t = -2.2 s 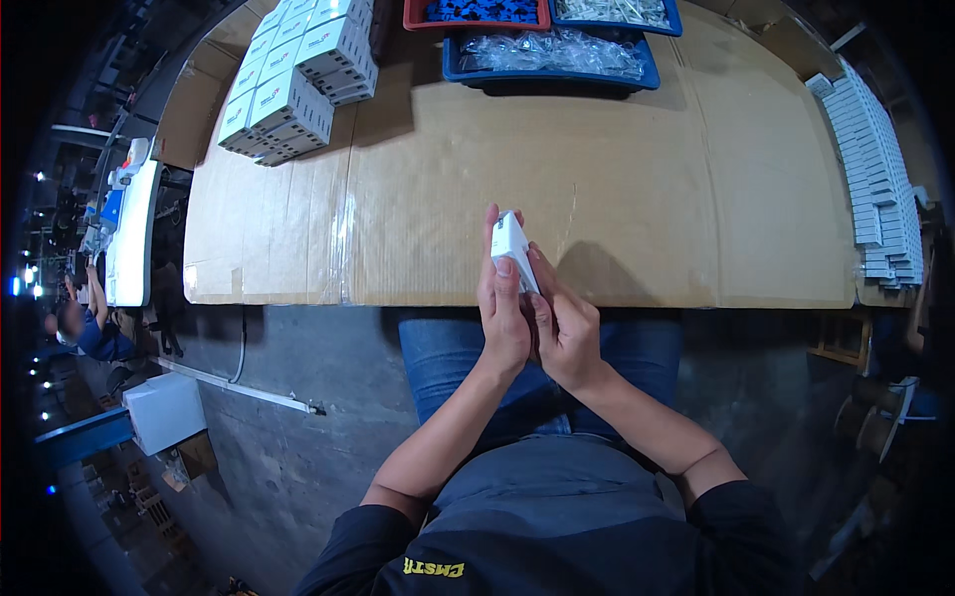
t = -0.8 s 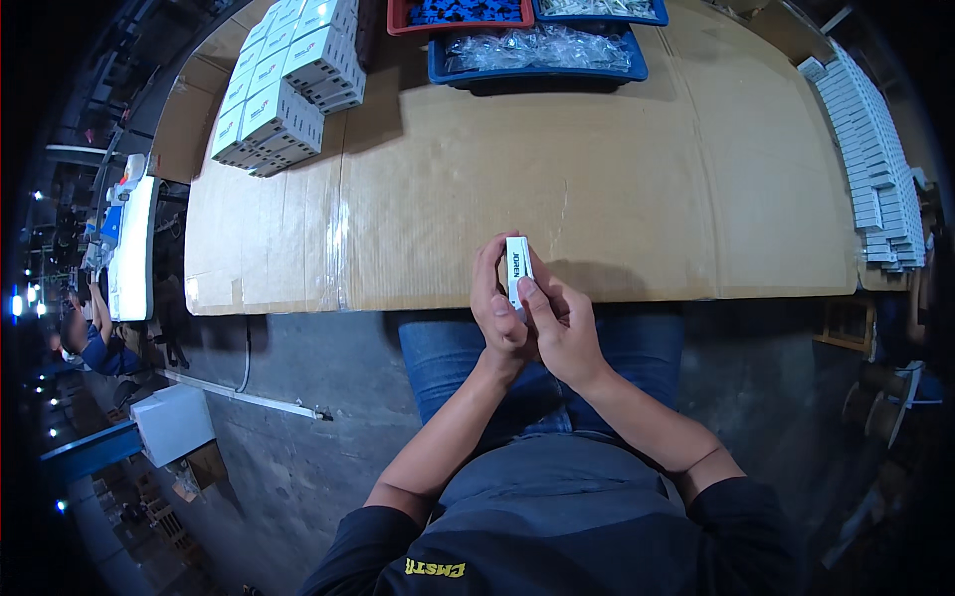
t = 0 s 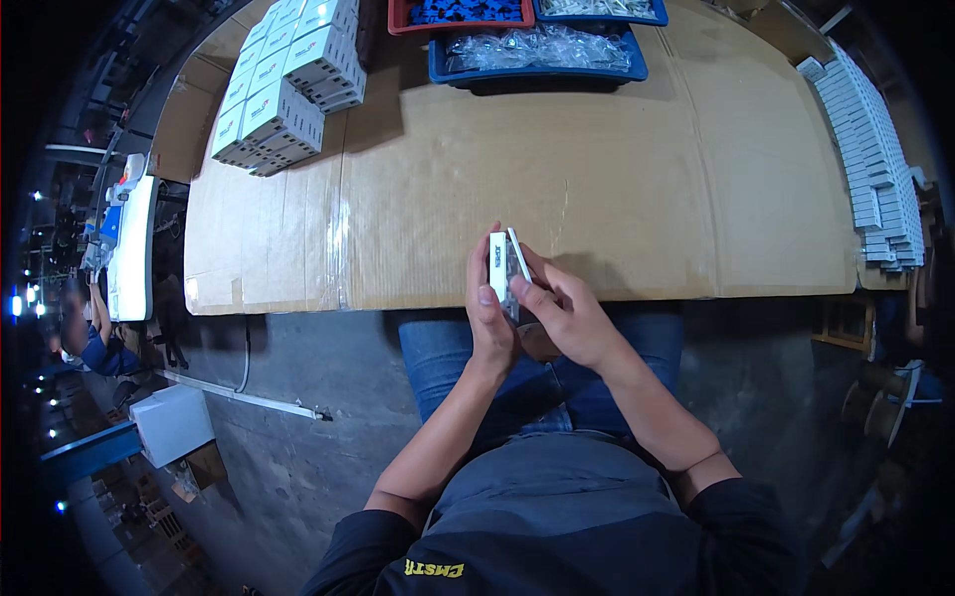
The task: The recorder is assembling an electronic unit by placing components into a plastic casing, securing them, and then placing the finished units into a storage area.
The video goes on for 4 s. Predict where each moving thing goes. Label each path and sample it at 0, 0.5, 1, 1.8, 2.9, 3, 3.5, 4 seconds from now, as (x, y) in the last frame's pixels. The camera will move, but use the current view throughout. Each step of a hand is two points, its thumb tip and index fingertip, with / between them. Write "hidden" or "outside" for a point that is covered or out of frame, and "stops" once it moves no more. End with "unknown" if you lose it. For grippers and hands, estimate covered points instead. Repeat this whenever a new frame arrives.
white plastic casing base: (500, 268) (507, 244) (494, 216) stops
white square casing lid: (519, 258) (576, 237) (566, 212) (583, 221) stops
small clear zip bag: hidden hidden hidden hidden (614, 62) (605, 93) (570, 195) (540, 210)
left hand: (479, 288)/(486, 230) (510, 243)/(484, 195) (494, 249)/(465, 184) (492, 257)/(455, 191) (472, 239)/(448, 198) (467, 225)/(450, 194) (539, 208)/(558, 218) (544, 219)/(543, 216)
right hand: (514, 285)/(511, 246) (594, 222)/(582, 228) (595, 228)/(602, 198) (611, 140)/(615, 130) (643, 56)/(620, 50) (643, 90)/(616, 83) (608, 198)/(587, 195) (560, 231)/(552, 201)

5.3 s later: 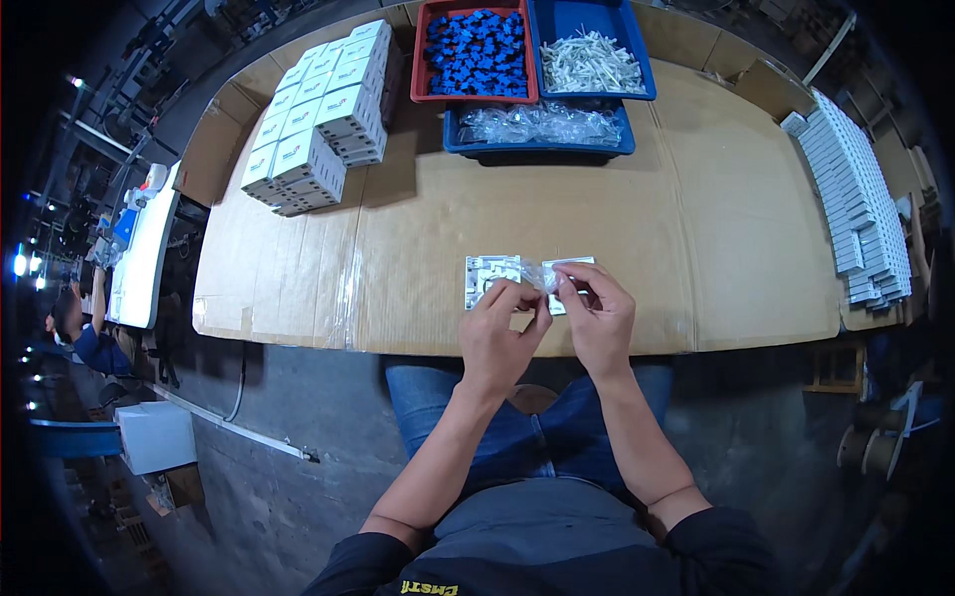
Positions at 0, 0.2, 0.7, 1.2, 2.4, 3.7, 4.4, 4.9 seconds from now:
small clear zip bag: (542, 279) (539, 273) (535, 294) (548, 299) (548, 333) (522, 329) (531, 348) (538, 348)
left hand: (539, 303)/(534, 296) (551, 309)/(548, 305) (513, 284)/(527, 281) (544, 320)/(525, 257) (536, 317)/(558, 326) (506, 306)/(543, 319) (522, 326)/(559, 346) (528, 334)/(566, 347)
right hand: (561, 280)/(559, 268) (562, 280)/(563, 268) (554, 290)/(554, 272) (555, 297)/(554, 278) (529, 329)/(508, 316) (602, 112)/(598, 119) (602, 49)/(609, 50) (617, 35)/(622, 38)

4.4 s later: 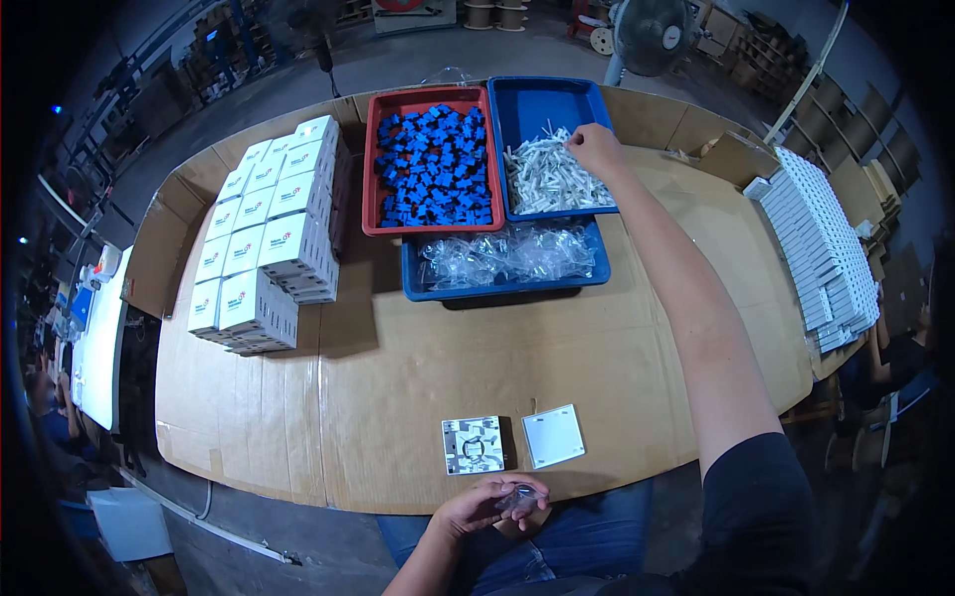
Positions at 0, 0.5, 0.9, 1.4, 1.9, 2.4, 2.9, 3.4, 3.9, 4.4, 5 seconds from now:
small white plastic piece: hidden (584, 132) (588, 197) (540, 470) (529, 489) (517, 489) (525, 483) hidden hidden hidden hidden
small white plastic piece: hidden hidden hidden hidden hidden hidden hidden hidden hidden (555, 134) (585, 153)
left hand: (508, 484)/(544, 491) (515, 496)/(552, 492) (510, 498)/(545, 492) (507, 467)/(541, 469) (513, 474)/(540, 475) (510, 482)/(538, 479) (509, 470)/(536, 481) (507, 474)/(540, 473) (505, 476)/(541, 484) (514, 489)/(551, 487) (513, 497)/(550, 490)
right hand: (567, 145)/(573, 146) (584, 129)/(588, 131) (601, 190)/(589, 187) (546, 462)/(540, 456) (535, 487)/(526, 483) (516, 499)/(512, 498) (512, 500)/(509, 494) (542, 455)/(531, 442) (582, 169)/(578, 160) (556, 140)/(557, 133) (591, 157)/(586, 148)

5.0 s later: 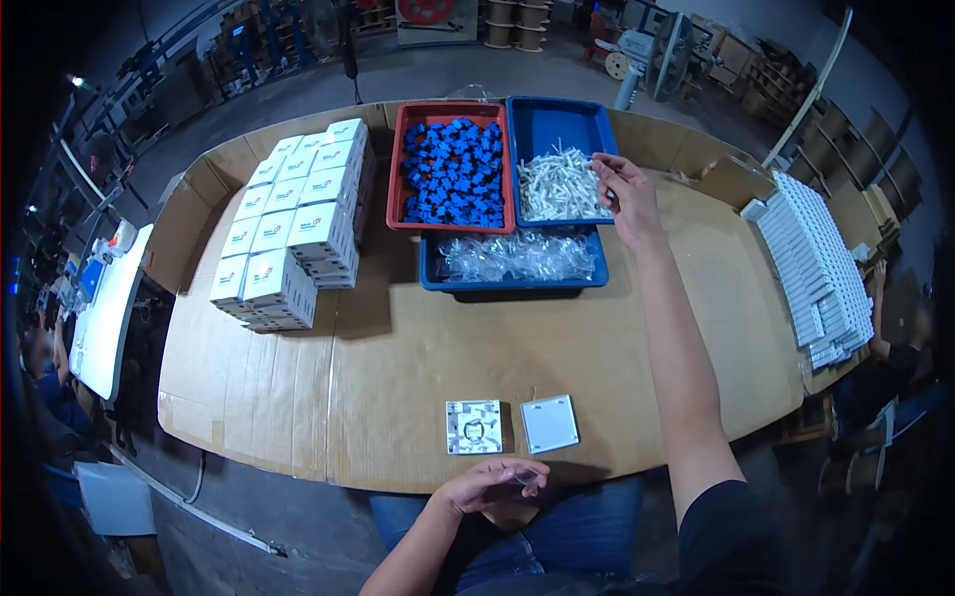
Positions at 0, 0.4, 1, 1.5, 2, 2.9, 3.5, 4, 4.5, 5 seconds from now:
small clear zip bag: (521, 478) (515, 455) (517, 460) (518, 471) stops
small white plastic piece: (591, 162) (543, 401) (530, 452) (523, 463) (516, 464) hidden hidden hidden hidden hidden
small white plastic piece: hidden hidden hidden hidden hidden hidden hidden hidden (599, 157) (622, 203)
left hand: (509, 473)/(544, 472) (494, 429)/(534, 450) (506, 439)/(538, 448) (512, 448)/(534, 454) (508, 447)/(536, 454) (511, 449)/(537, 449) (495, 450)/(536, 454) (502, 454)/(542, 464) (505, 453)/(545, 465) (500, 452)/(537, 462)
right hand: (597, 166)/(592, 158) (553, 396)/(552, 387) (540, 447)/(539, 441) (528, 462)/(522, 463) (523, 457)/(516, 455) (520, 468)/(508, 459) (590, 233)/(588, 228) (589, 163)/(592, 164) (592, 157)/(595, 154) (632, 206)/(628, 203)

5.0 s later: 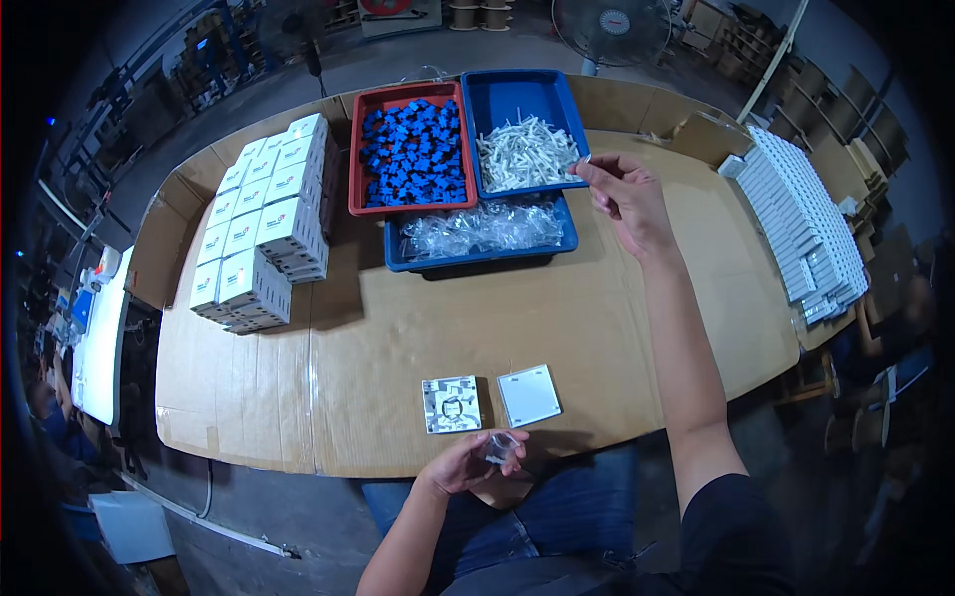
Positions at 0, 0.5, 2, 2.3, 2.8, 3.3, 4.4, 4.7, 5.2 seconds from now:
small white plastic piece: (577, 164) (553, 350) (511, 437) (511, 440) hidden hidden hidden hidden hidden
small white plastic piece: hidden hidden hidden hidden hidden hidden (541, 113) (568, 105) (598, 276)
left hand: (481, 431)/(522, 439) (482, 413)/(521, 425) (497, 424)/(524, 427) (498, 428)/(523, 429) (488, 412)/(518, 422) (494, 423)/(528, 430) (500, 435)/(537, 442) (499, 433)/(536, 439) (494, 425)/(528, 428)
right hand: (587, 165)/(585, 163) (561, 351)/(559, 344) (505, 427)/(492, 423) (502, 437)/(490, 429) (516, 444)/(517, 438) (532, 319)/(532, 320) (551, 116)/(543, 111) (573, 117)/(565, 109) (603, 284)/(595, 262)

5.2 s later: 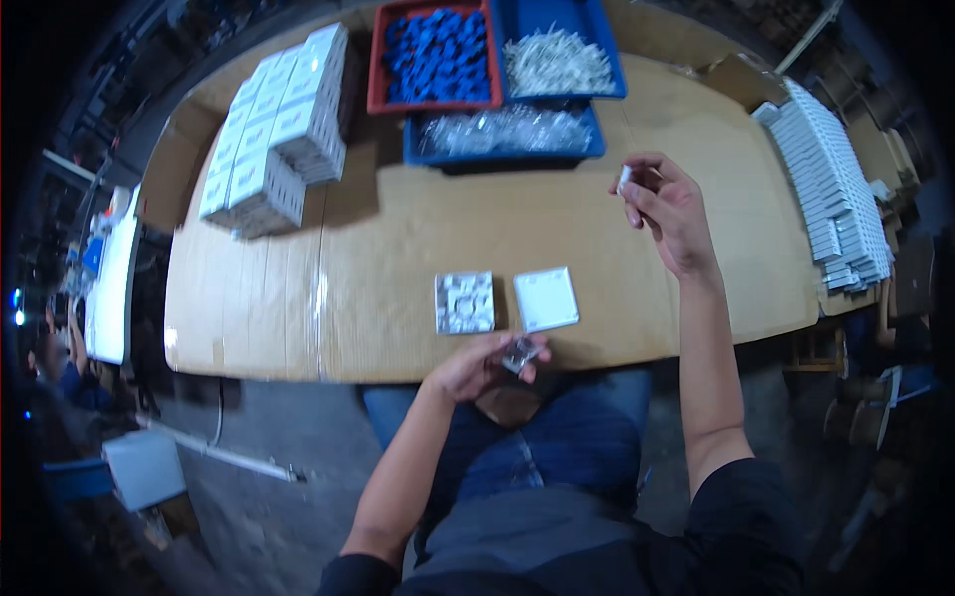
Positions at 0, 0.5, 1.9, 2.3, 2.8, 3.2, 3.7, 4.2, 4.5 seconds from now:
small white plastic piece: (624, 179) (530, 328) (523, 329) (528, 325) hidden hidden hidden hidden hidden
small white plastic piece: hidden hidden hidden hidden hidden hidden hidden outside (601, 87)
right hand: (628, 186)/(621, 165) (540, 331)/(539, 321) (518, 344)/(505, 337) (521, 345)/(510, 347) (563, 231)/(561, 233) (582, 59)/(582, 56) (550, 33)/(557, 22) outside (631, 85)/(624, 76)

